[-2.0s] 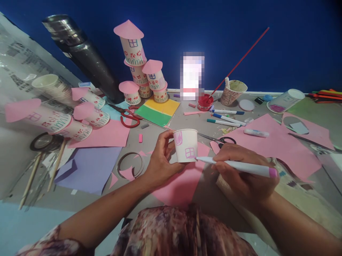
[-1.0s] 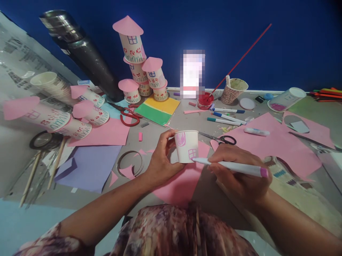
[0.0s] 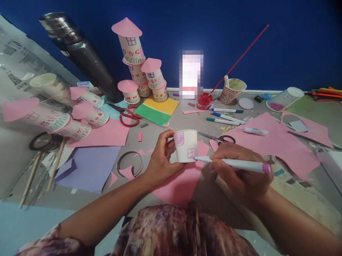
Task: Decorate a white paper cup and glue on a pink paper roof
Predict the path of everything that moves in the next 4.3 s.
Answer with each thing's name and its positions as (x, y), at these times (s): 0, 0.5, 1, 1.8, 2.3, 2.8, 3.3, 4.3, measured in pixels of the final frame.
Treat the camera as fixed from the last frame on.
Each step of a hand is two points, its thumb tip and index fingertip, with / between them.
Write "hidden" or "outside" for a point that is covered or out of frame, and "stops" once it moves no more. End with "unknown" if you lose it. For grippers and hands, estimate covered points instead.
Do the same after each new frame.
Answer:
white paper cup with pink window drawing: (186, 146) (186, 146) (188, 148) (179, 159) (183, 156) (185, 159) stops
white marker with pink tip: (234, 164) (236, 162) (245, 149) (224, 148) (238, 158) (232, 161) stops
left hand: (190, 161)/(177, 134) (191, 163)/(177, 134) (190, 164)/(181, 134) (168, 139)/(196, 145) (169, 148)/(189, 141) (171, 150)/(190, 143) stops
right hand: (213, 160)/(211, 168) (214, 158)/(212, 166) (225, 144)/(221, 135) (210, 148)/(206, 138) (217, 158)/(217, 154) (211, 161)/(210, 158) stops

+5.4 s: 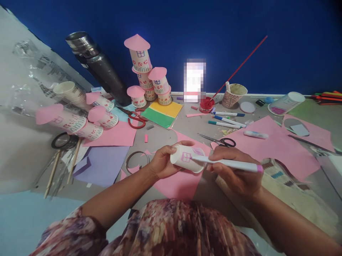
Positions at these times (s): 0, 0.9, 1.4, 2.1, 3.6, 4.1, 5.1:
white paper cup with pink window drawing: (188, 158) (185, 167) (193, 151) (188, 143) (191, 143) (191, 144) (190, 151)
white marker with pink tip: (228, 164) (204, 163) (212, 148) (216, 135) hidden hidden hidden
pink marker cap: (146, 138) (146, 138) (146, 138) (146, 138) (146, 138) (146, 138) (140, 133)
left hand: (175, 150)/(192, 144) (184, 143)/(200, 156) (190, 169)/(188, 135) (187, 157)/(181, 133) (182, 146)/(186, 130) (182, 151)/(191, 138) (142, 134)/(144, 134)
right hand: (212, 164)/(208, 161) (195, 185)/(192, 152) (202, 168)/(200, 138) (207, 154)/(211, 124) (236, 124)/(230, 125) (227, 125)/(225, 127) unknown

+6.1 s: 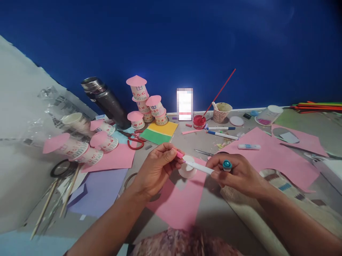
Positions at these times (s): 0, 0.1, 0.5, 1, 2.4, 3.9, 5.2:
white marker with pink tip: (202, 168) (203, 168) (203, 165) (203, 166) (225, 151) stops
pink marker cap: (180, 154) (180, 155) (179, 154) (180, 162) (214, 147) stops
white marker with green tip: (227, 166) (225, 166) (225, 162) (224, 162) (216, 167) (204, 148) (205, 151)
green marker cap: (227, 165) (224, 166) (225, 160) (221, 158) (202, 166) (172, 155) hidden
left hand: (181, 150)/(176, 152) (182, 150)/(176, 153) (183, 158)/(178, 147) (183, 164)/(184, 161) (203, 170)/(206, 162) (185, 161)/(193, 160) (196, 188)/(187, 154)
right hand: (209, 174)/(209, 177) (210, 174)/(209, 177) (211, 168)/(213, 174) (211, 166)/(212, 172) (207, 170)/(211, 169) (201, 200)/(195, 150) (198, 184)/(200, 148)

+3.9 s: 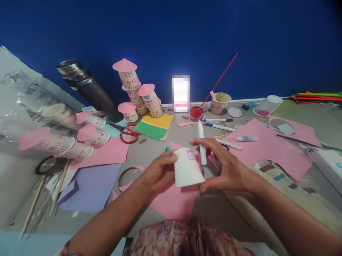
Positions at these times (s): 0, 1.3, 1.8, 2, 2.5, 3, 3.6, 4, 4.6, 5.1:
white paper cup with pink window drawing: (188, 167) (187, 158) (182, 156) (177, 151) (181, 154) (182, 154) (183, 154) (184, 153) (185, 155) (185, 158)
white marker with green tip: (202, 142) (207, 144) (208, 144) (238, 152) (218, 169) (220, 168) (223, 166) (225, 164) (228, 163) (221, 170)
left hand: (181, 156)/(190, 154) (192, 184)/(183, 148) (186, 174)/(180, 142) (183, 166)/(174, 138) (183, 167)/(179, 140) (184, 169)/(179, 142) (186, 170)/(179, 144) (186, 172)/(179, 144) (186, 173)/(180, 146) (186, 173)/(181, 146)
right hand: (198, 195)/(192, 144) (195, 179)/(197, 142) (197, 174)/(197, 142) (222, 148)/(214, 144) (207, 172)/(202, 166) (207, 171)/(202, 167) (210, 168)/(207, 165) (212, 167)/(209, 164) (217, 165)/(212, 162) (207, 173)/(204, 172)

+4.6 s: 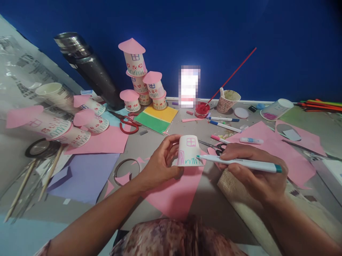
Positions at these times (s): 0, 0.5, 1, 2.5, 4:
white marker with green tip: (240, 163) (232, 170) (244, 160) (243, 163) (242, 166)
left hand: (189, 170)/(184, 140) (188, 169)/(186, 141) (187, 170)/(185, 136) (192, 175)/(184, 140) (197, 178)/(182, 143)
right hand: (226, 164)/(222, 161) (215, 172)/(212, 170) (227, 159)/(224, 158) (227, 165)/(223, 161) (228, 169)/(223, 165)

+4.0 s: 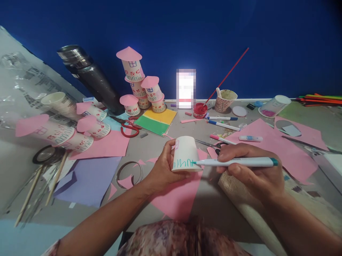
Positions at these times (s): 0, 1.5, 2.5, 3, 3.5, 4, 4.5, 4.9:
white marker with green tip: (237, 163) (208, 145) (229, 165) (232, 160) (233, 162) (237, 159) (240, 159) (242, 159)
left hand: (196, 177)/(181, 144) (194, 184)/(184, 138) (188, 175)/(184, 141) (189, 174)/(182, 141) (189, 177)/(182, 142) (190, 175)/(181, 142) stops
right hand: (224, 167)/(219, 163) (197, 177)/(197, 142) (215, 168)/(212, 166) (218, 161)/(215, 160) (219, 165)/(216, 164) (222, 161)/(219, 159) (227, 162)/(222, 160) (231, 164)/(225, 162)

